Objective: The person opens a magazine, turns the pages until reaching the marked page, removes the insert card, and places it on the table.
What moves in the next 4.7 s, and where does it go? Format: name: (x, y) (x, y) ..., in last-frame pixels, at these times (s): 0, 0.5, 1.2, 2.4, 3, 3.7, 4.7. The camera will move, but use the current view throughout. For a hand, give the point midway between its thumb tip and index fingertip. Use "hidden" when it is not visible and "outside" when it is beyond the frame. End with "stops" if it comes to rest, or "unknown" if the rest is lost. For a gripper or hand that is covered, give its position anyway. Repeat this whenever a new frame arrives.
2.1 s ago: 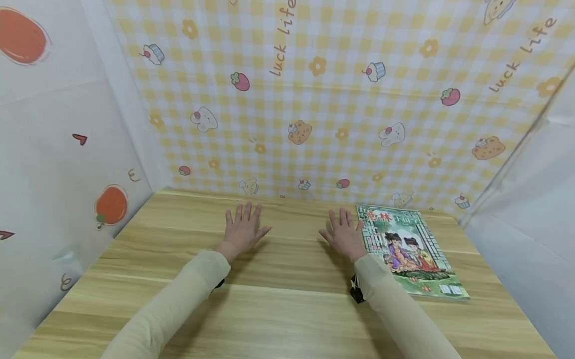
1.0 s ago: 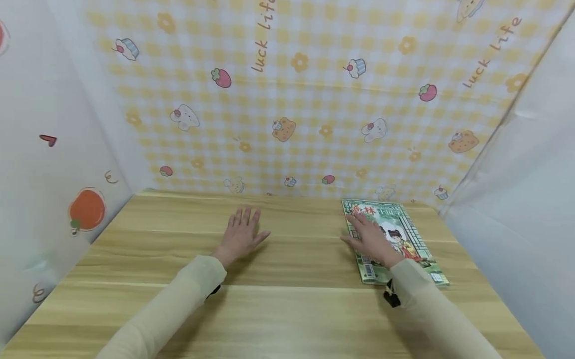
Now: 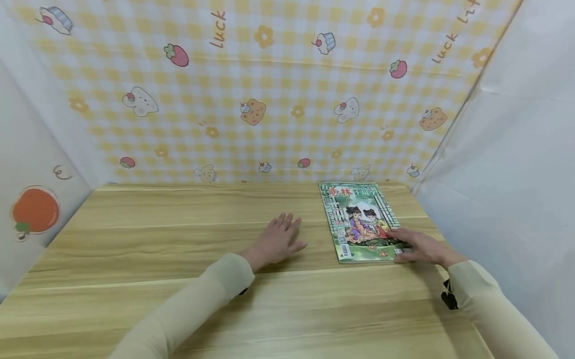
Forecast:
illustrated magazine with green cover: (361, 220) (361, 220) (361, 220) (368, 220) (373, 217) (372, 216) (362, 217)
left hand: (299, 232) (336, 247) (357, 254) (356, 253) (368, 251) (384, 234) (327, 194)
right hand: (389, 247) (390, 251) (392, 252) (407, 247) (406, 236) (400, 232) (388, 252)

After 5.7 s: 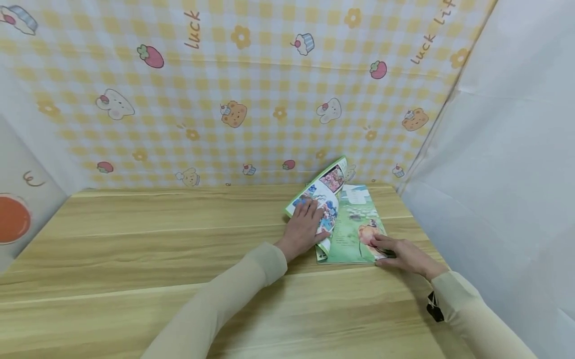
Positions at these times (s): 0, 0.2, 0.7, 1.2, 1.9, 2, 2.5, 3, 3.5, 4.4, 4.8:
illustrated magazine with green cover: (338, 217) (338, 217) (325, 220) (314, 222) stops
left hand: (324, 222) (332, 227) (327, 237) (313, 241) stops
right hand: (371, 255) (371, 255) (373, 255) (373, 256) (375, 254) (376, 253) (383, 254) (386, 254) (388, 248) (390, 236) (387, 232)

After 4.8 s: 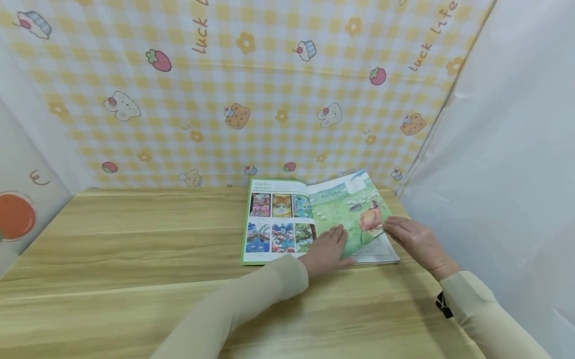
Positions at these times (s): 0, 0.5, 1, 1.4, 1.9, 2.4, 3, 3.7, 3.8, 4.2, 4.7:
left hand: (349, 247) (361, 232) (340, 218) (307, 204) (285, 208) (286, 229) (288, 241) (300, 247) (303, 248) (308, 249) (310, 250)
right hand: (384, 233) (373, 231) (368, 220) (374, 247) (373, 256) (374, 257) (374, 257) (379, 257) (380, 258) (383, 257) (385, 249)

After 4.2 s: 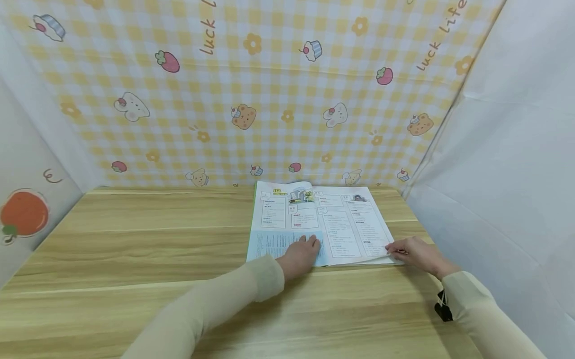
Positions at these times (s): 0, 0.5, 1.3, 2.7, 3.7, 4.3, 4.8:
left hand: (314, 249) (316, 250) (326, 250) (338, 208) (292, 219) (296, 234) (298, 243)
right hand: (389, 258) (391, 250) (388, 231) (361, 216) (383, 258) stops

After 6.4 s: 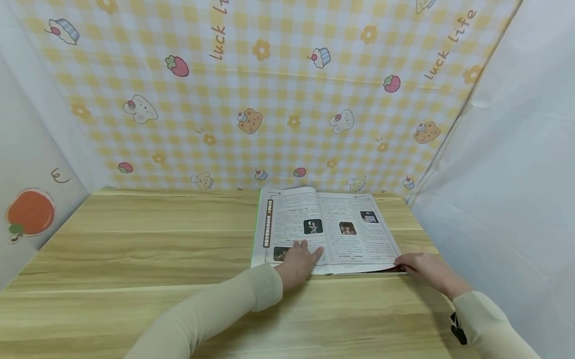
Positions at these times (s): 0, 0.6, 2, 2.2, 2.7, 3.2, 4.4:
left hand: (313, 257) (312, 257) (329, 250) (338, 249) (355, 230) (340, 217) (287, 224)
right hand: (397, 268) (400, 258) (384, 230) (377, 228) (364, 228) (367, 226) (389, 265)

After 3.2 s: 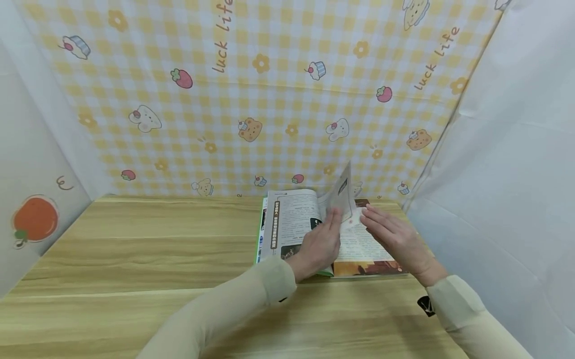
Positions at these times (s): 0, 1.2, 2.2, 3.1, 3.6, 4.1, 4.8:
left hand: (336, 220) (286, 227) (284, 255) (292, 261) (300, 262) (301, 263) (316, 261)
right hand: (363, 227) (385, 267) (387, 268) (389, 266) (397, 268) (400, 269) (399, 263)

